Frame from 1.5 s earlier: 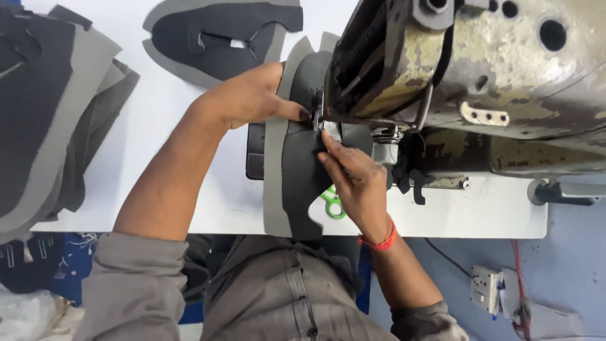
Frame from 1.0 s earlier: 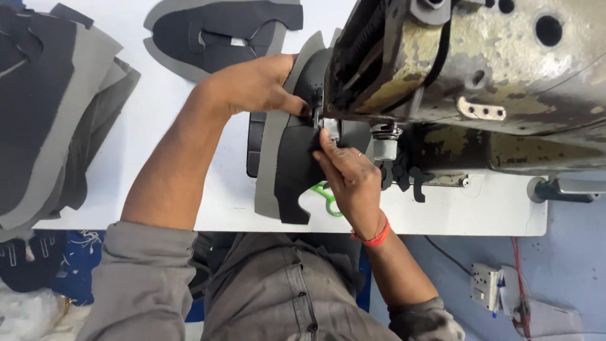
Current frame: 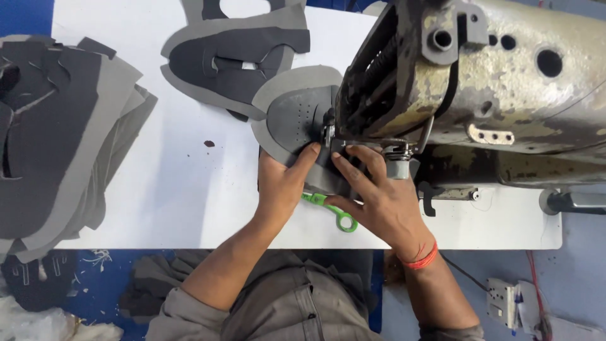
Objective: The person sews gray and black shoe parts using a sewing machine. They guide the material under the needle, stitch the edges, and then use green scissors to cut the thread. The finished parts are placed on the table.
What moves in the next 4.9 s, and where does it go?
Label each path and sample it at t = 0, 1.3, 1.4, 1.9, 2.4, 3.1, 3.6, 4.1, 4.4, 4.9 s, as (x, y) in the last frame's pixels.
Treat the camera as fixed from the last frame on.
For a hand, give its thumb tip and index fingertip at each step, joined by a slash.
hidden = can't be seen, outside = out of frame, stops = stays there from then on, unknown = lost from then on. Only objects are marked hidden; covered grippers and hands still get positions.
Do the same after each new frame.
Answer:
gray and black shoe upper: (317, 137) (320, 138) (319, 133) (315, 132) (302, 155) (303, 150) (312, 157) (314, 156) (308, 153) (301, 147)
left hand: (318, 145)/(313, 135) (318, 140)/(312, 127) (318, 138)/(313, 126) (275, 114)/(277, 103) (292, 245)/(286, 239) (304, 150)/(312, 145) (312, 154)/(309, 150) (323, 157)/(315, 150) (326, 155)/(312, 144) (314, 152)/(309, 147)
right hand: (331, 198)/(338, 155) (349, 185)/(336, 156) (349, 184)/(337, 154) (366, 171)/(341, 150) (337, 182)/(343, 151) (313, 185)/(339, 144) (343, 162)/(353, 144) (357, 137)/(364, 128) (362, 136)/(365, 130) (332, 182)/(346, 153)

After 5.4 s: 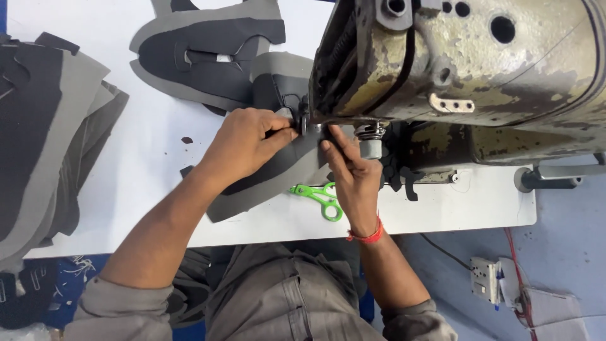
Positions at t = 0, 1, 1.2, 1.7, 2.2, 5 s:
gray and black shoe upper: (279, 142) (293, 137) (292, 135) (295, 137) (288, 151) (245, 143)
left hand: (294, 135)/(289, 135) (301, 145)/(301, 132) (302, 145)/(302, 132) (282, 126)/(278, 113) (271, 172)/(262, 150) (228, 108)/(212, 95)
right hand: (326, 148)/(333, 126) (334, 116)/(334, 105) (324, 143)/(332, 127) (324, 149)/(330, 127) (334, 160)/(317, 145) (566, 184)/(563, 178)

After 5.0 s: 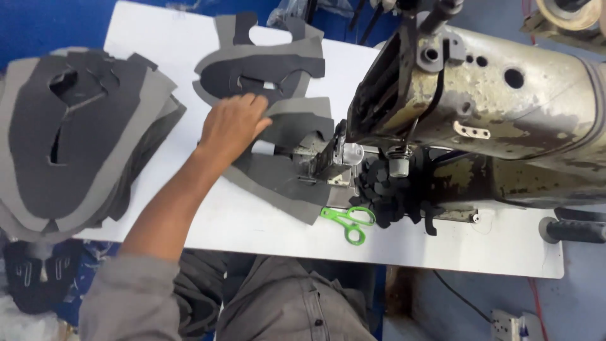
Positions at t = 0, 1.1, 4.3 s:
gray and black shoe upper: (279, 156) (255, 179) (261, 107)
green scissors: (345, 221) (307, 237) (333, 216)
left hand: (270, 124)/(260, 111) (236, 158)/(233, 143) (253, 276)/(251, 261)
right hand: (583, 246)/(580, 240) (305, 277)/(316, 259) (365, 234)/(358, 222)

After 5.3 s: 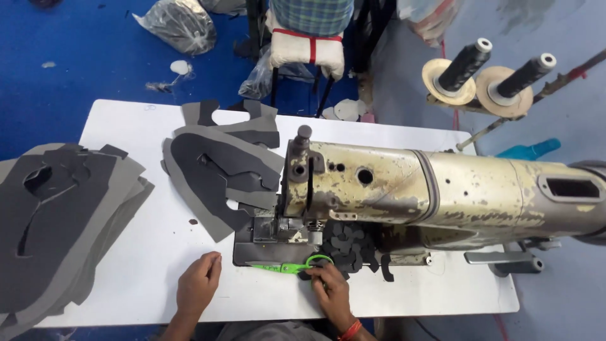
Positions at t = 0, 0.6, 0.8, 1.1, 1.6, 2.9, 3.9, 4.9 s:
gray and black shoe upper: (43, 225) (43, 225) (43, 225) (43, 225) (43, 225) (31, 223) (50, 252) (272, 239)
small black curved fabric piece: (309, 273) (300, 276) (298, 275) (298, 276) (297, 278) (261, 277) hidden hidden
left hand: (218, 259)/(216, 254) (213, 258)/(210, 255) (212, 259)/(209, 257) (214, 258)/(211, 254) (212, 260)/(209, 257) outside (24, 294)/(4, 275) (253, 231)/(259, 222)
right hand: (316, 279)/(310, 272) (308, 281)/(302, 274) (306, 281)/(300, 273) (307, 282)/(301, 273) (306, 284)/(300, 275) (270, 281)/(265, 271) outside (316, 227)/(317, 227)

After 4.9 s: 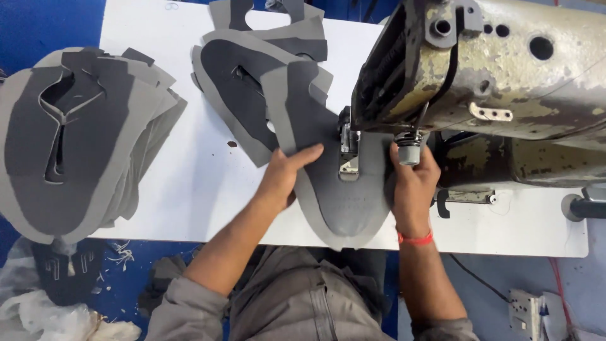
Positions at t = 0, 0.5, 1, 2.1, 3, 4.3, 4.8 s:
gray and black shoe upper: (336, 161) (330, 158) (328, 152) (329, 149) (328, 151) (331, 133) (330, 125)
small black curved fabric piece: hidden (426, 165) (344, 183) (345, 185) (345, 187) (348, 162) (351, 149)
left hand: (320, 149)/(322, 141) (320, 173)/(324, 160) (322, 176)/(325, 166) (331, 186)/(329, 170) (329, 189)/(328, 174) (333, 160)/(329, 144) (337, 143)/(334, 130)
right hand: (395, 147)/(395, 147) (438, 165)/(432, 156) (355, 191)/(355, 172) (361, 191)/(376, 184) (364, 190)/(377, 183) (368, 168)/(383, 162) (371, 153)/(380, 139)

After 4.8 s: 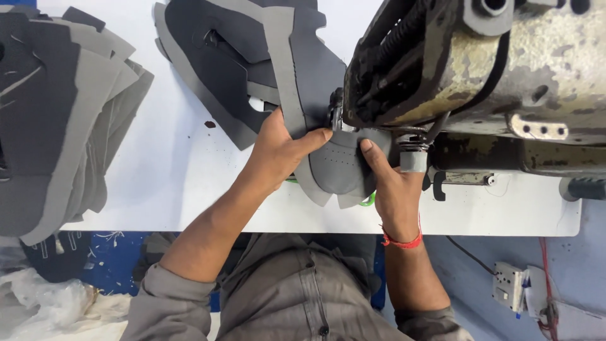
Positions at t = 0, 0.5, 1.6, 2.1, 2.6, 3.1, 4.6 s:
gray and black shoe upper: (320, 109) (321, 104) (329, 121) (335, 118) (332, 126) (338, 130) (327, 137)
small black curved fabric piece: (345, 137) (341, 135) (340, 120) (338, 124) (337, 131) (342, 132) hidden
left hand: (328, 132)/(325, 114) (328, 135)/(298, 94) (333, 95)/(371, 57) (298, 127)/(307, 102) (333, 147)/(331, 136) (334, 142)/(328, 130) (332, 109)/(332, 86)
right hand: (368, 144)/(380, 125) (353, 141)/(357, 127) (348, 133)/(357, 128) (347, 136)/(366, 113) (347, 148)/(351, 130) (353, 147)/(357, 130) (353, 158)/(357, 131)

